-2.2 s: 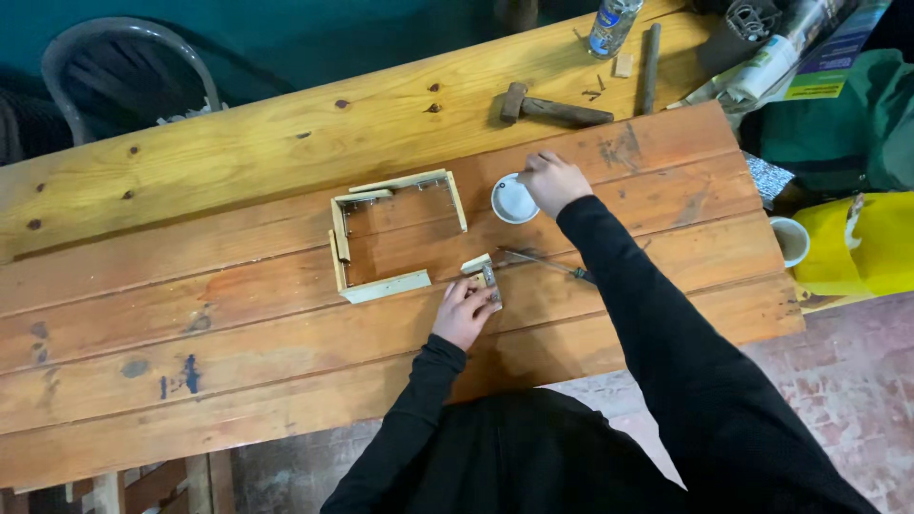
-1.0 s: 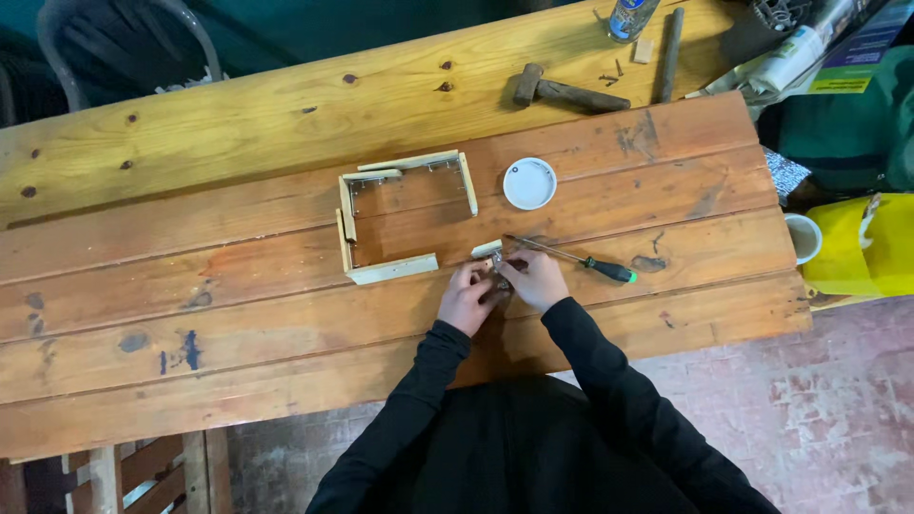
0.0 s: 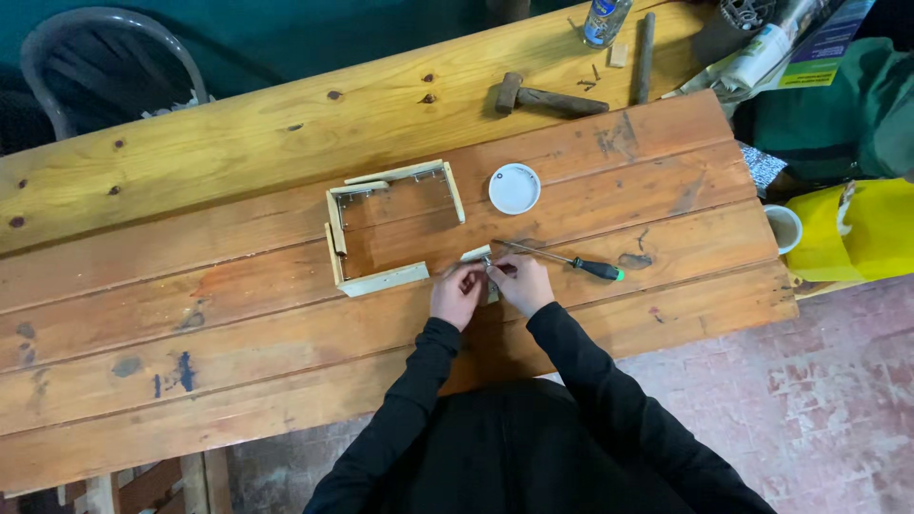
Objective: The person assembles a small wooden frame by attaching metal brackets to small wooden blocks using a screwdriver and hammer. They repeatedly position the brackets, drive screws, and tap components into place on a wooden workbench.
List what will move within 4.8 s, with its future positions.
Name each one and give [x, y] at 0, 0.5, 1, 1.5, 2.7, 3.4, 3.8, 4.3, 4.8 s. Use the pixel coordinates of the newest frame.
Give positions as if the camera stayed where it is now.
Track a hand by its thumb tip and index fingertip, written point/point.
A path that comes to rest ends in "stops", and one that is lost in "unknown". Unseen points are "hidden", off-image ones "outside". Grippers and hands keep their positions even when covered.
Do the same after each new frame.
green and black screwdriver: [573, 261] [573, 261] [599, 256] [517, 268] [498, 266] [494, 258] stops
right hand: [491, 268]/[496, 265] [518, 269]/[520, 264] [600, 268]/[614, 245] [515, 268]/[528, 256] [507, 271]/[508, 250] [485, 266]/[520, 247] [499, 253]/[537, 240] [499, 251]/[526, 249] [494, 264]/[514, 248]

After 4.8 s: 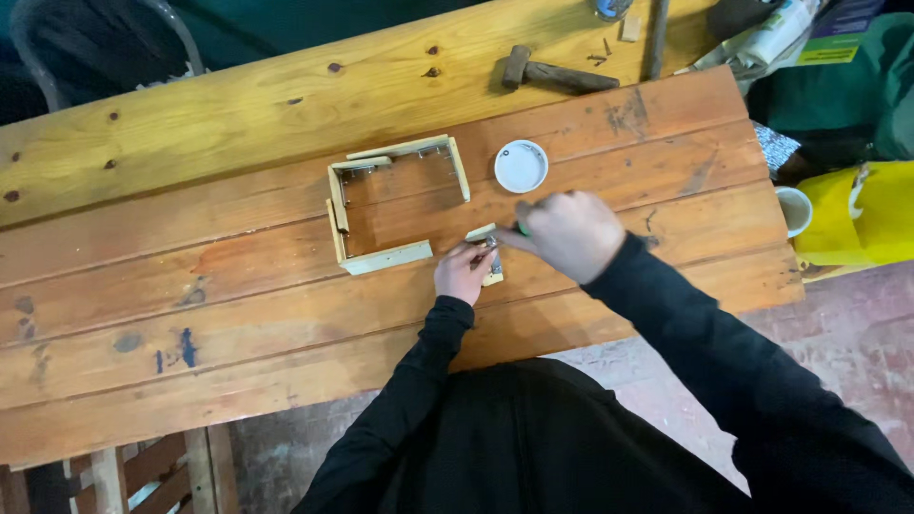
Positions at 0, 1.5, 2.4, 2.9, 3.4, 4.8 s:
green and black screwdriver: [514, 231] [616, 242] [599, 239] stops
small wooden corner with metal bracket: [490, 256] [493, 256] [500, 267] [484, 241] [475, 235] [475, 236]
L-shaped wooden corner with bracket: [336, 171] [336, 171] [336, 171] [336, 171] [336, 171] [361, 163]
left hand: [493, 256]/[491, 250] [496, 260]/[492, 254] [505, 280]/[504, 266] [433, 267]/[428, 244] [406, 260]/[405, 249] [373, 182]/[363, 164]
right hand: [506, 240]/[527, 223] [640, 235]/[646, 228] [516, 285]/[513, 264] [483, 256]/[489, 244] [477, 249]/[485, 241] [474, 251]/[502, 217]

